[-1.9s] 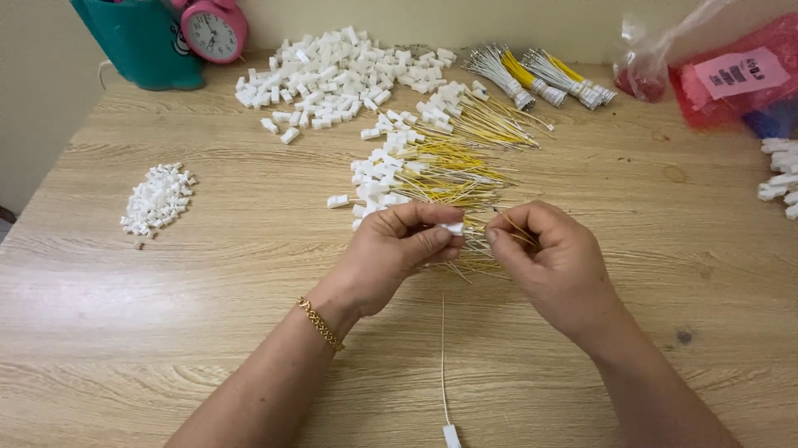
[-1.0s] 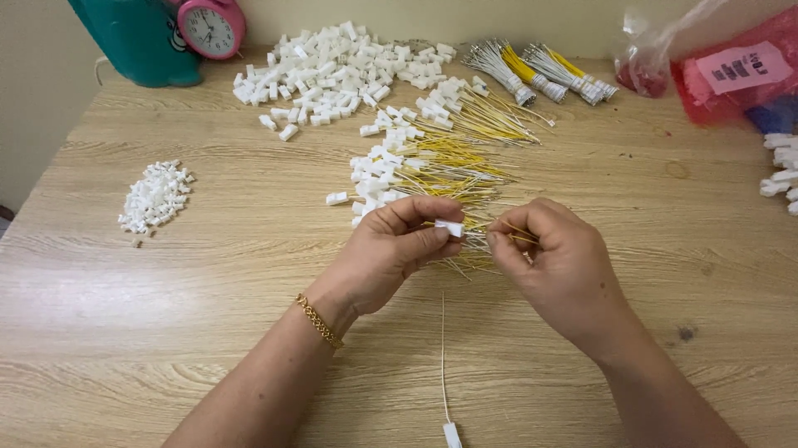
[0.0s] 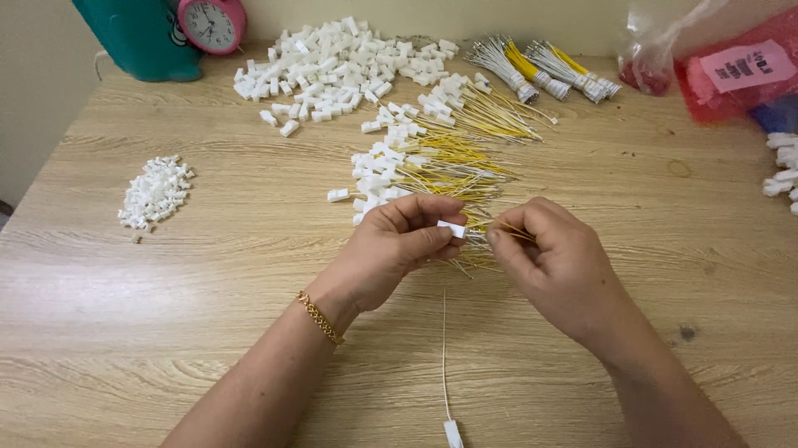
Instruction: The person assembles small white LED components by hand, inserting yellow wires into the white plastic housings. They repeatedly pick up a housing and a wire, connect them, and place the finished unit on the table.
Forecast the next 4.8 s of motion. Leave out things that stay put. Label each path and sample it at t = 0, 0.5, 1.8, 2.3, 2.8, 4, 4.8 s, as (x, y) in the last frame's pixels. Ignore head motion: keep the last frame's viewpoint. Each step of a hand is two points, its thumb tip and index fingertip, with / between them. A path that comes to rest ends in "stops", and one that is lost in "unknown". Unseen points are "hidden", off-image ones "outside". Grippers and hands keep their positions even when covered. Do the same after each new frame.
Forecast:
white housing with white wire: (453, 432) (453, 432) (453, 432) (453, 432) (453, 432) (444, 401) (447, 232)
left hand: (450, 234)/(458, 207) (449, 234)/(456, 205) (449, 231)/(455, 199) (454, 234)/(460, 203) (458, 237)/(461, 208) (433, 426)/(433, 421) (440, 239)/(454, 218)
right hand: (496, 232)/(490, 232) (493, 237)/(492, 244) (497, 236)/(498, 239) (486, 237)/(484, 246) (484, 234)/(477, 238) (526, 197)/(517, 200) (484, 224)/(477, 216)

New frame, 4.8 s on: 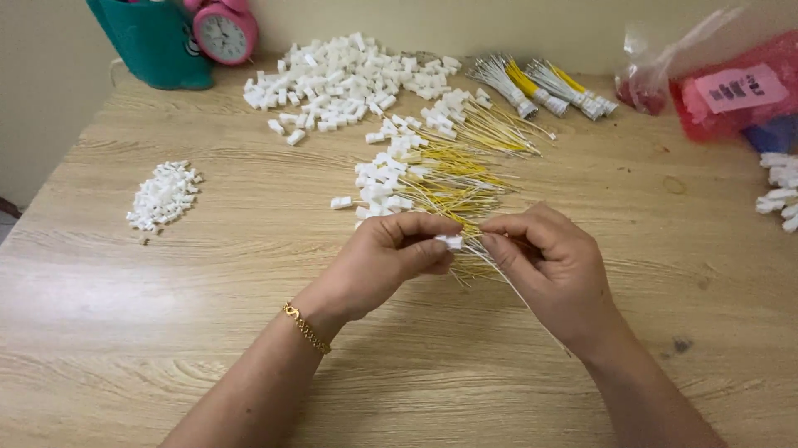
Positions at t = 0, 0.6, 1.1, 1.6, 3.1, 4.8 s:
small bunch of yellow wires: (514, 240) hidden hidden (508, 254) (477, 254) hidden
left hand: (443, 249)/(457, 229) (455, 253)/(459, 235) (450, 244)/(454, 241) (443, 249)/(449, 234) (445, 253)/(446, 232) (399, 206)/(408, 175)
right hand: (487, 236)/(480, 228) (479, 244)/(469, 246) (477, 249)/(473, 242) (489, 254)/(489, 259) (481, 257)/(478, 263) unknown

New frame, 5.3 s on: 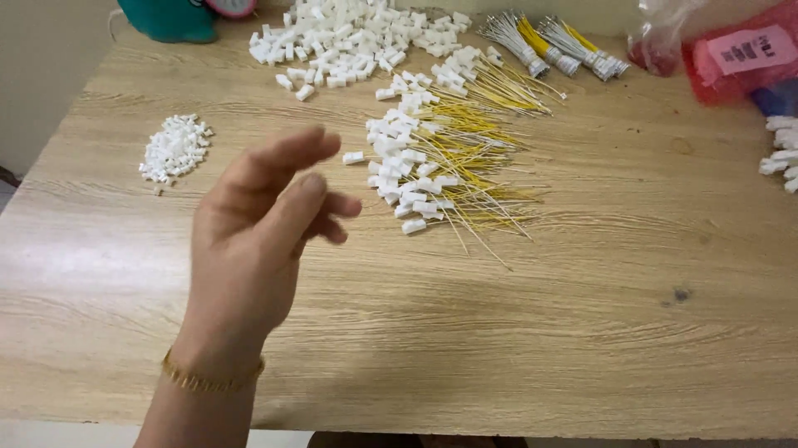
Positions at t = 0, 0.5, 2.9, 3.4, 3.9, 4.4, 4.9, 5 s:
white housing with wire: hidden hidden hidden (427, 188) (438, 131) (433, 149) (434, 161) (434, 164)
left hand: (321, 184)/(327, 145) outside unknown
right hand: (547, 416)/(548, 366) outside outside outside (778, 147)/outside (498, 161)/(492, 154) (489, 162)/(486, 170) (486, 166)/(484, 171)

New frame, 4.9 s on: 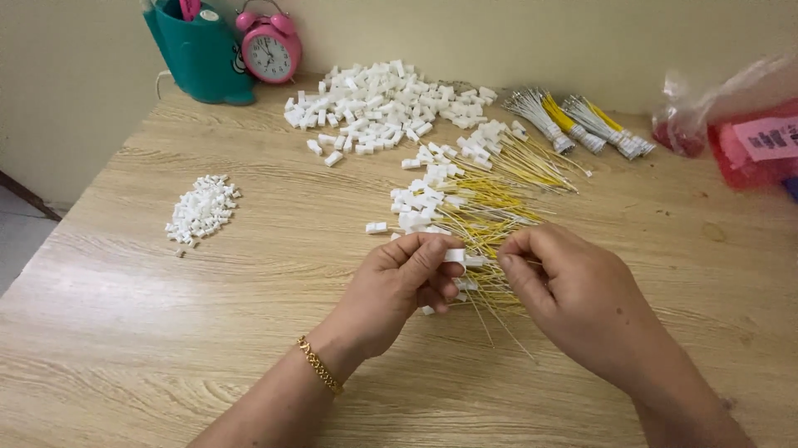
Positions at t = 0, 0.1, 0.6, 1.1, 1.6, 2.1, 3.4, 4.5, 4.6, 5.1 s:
pile of wired white housings: (471, 207) (471, 207) (471, 207) (471, 207) (471, 207) (471, 207) (471, 220) (463, 247) (461, 245) (465, 238)
white housing with wire: (454, 255) (454, 258) (456, 258) (457, 265) (461, 270) (463, 273) hidden hidden hidden hidden
single thin wire: (497, 259) (494, 259) (499, 263) (489, 275) (484, 271) (476, 273) hidden hidden hidden hidden
left hand: (442, 243)/(462, 249) (441, 244)/(463, 249) (444, 246)/(466, 251) (446, 247)/(469, 258) (451, 255)/(475, 265) (454, 258)/(471, 266) (463, 309)/(458, 247) (367, 383)/(335, 288) (398, 385)/(355, 308) (455, 274)/(388, 221)
right hand: (509, 263)/(506, 268) (506, 268)/(503, 270) (513, 272)/(510, 270) (504, 274)/(501, 279) (495, 275)/(496, 279) (487, 276)/(490, 281) (481, 169)/(493, 140) (563, 196)/(575, 172) (560, 197)/(564, 171) (520, 214)/(511, 176)

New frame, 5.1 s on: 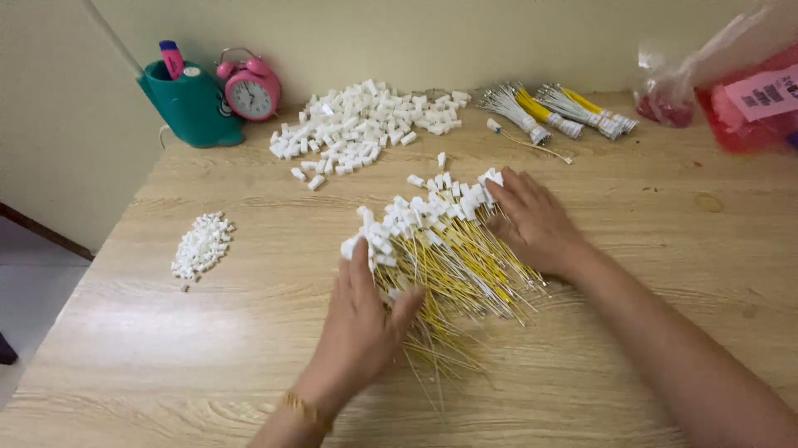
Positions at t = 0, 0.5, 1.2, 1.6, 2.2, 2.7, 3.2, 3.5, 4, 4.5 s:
pile of wired white housings: (439, 249) (462, 232) (475, 241) (476, 245) (486, 264) (478, 259) stops
assembled housing with yellow wire: hidden hidden (356, 343) (356, 343) (356, 343) (356, 343) (341, 276) (270, 274) (407, 250) (537, 226)
assembled housing with yellow wire: hidden hidden hidden hidden hidden (382, 220) (382, 220) (382, 220) (378, 239) (374, 258)
left hand: (422, 287)/(360, 243) (456, 230)/(413, 191) (455, 209)/(407, 188) (472, 201)/(439, 171) (512, 230)/(480, 170) (337, 251)/(339, 236) (350, 286)/(357, 277) (284, 283)/(289, 273) (417, 299)/(421, 309) (378, 272)/(372, 254)
right hand: (488, 219)/(485, 180) (433, 276)/(473, 241) (514, 174)/(510, 167) (531, 206)/(526, 192) (516, 251)/(523, 227) (531, 408)/(516, 343) (506, 383)/(515, 376) (521, 344)/(522, 327) (447, 317)/(447, 299) (517, 233)/(514, 250)

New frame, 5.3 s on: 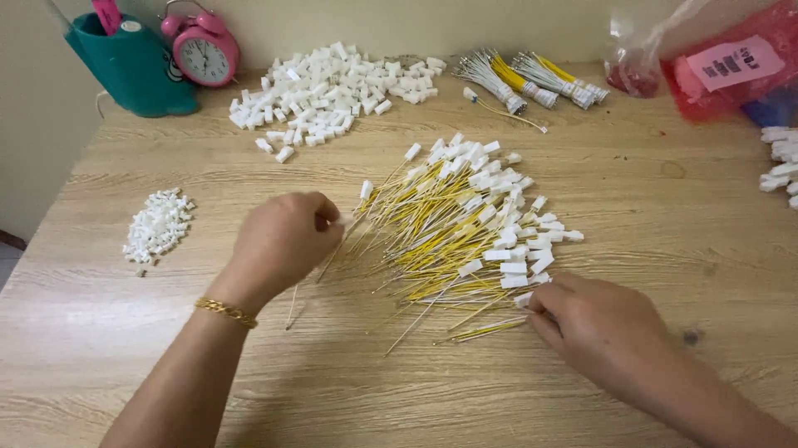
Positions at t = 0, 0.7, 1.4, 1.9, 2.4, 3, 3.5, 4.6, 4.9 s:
pile of wired white housings: (464, 224) (461, 222) (455, 230) (452, 276) (458, 293) (447, 288) stops
assembled housing with wires: hidden hidden hidden hidden hidden (411, 159) (441, 164) (416, 205) (416, 205)
left hand: (338, 223)/(335, 227) (399, 172)/(394, 160) (387, 163)/(389, 147) (443, 172)/(448, 162) (419, 194)/(427, 180) (412, 169)/(413, 143) (399, 181)/(398, 158) (364, 194)/(364, 172) (365, 193)/(363, 170)
right hand: (532, 315)/(545, 317) (513, 197)/(509, 179) (448, 179)/(446, 155) (442, 213)/(451, 190) (421, 183)/(419, 187) (418, 167)/(407, 133) (449, 172)/(447, 156) (411, 147)/(404, 141) (381, 172)/(372, 169)

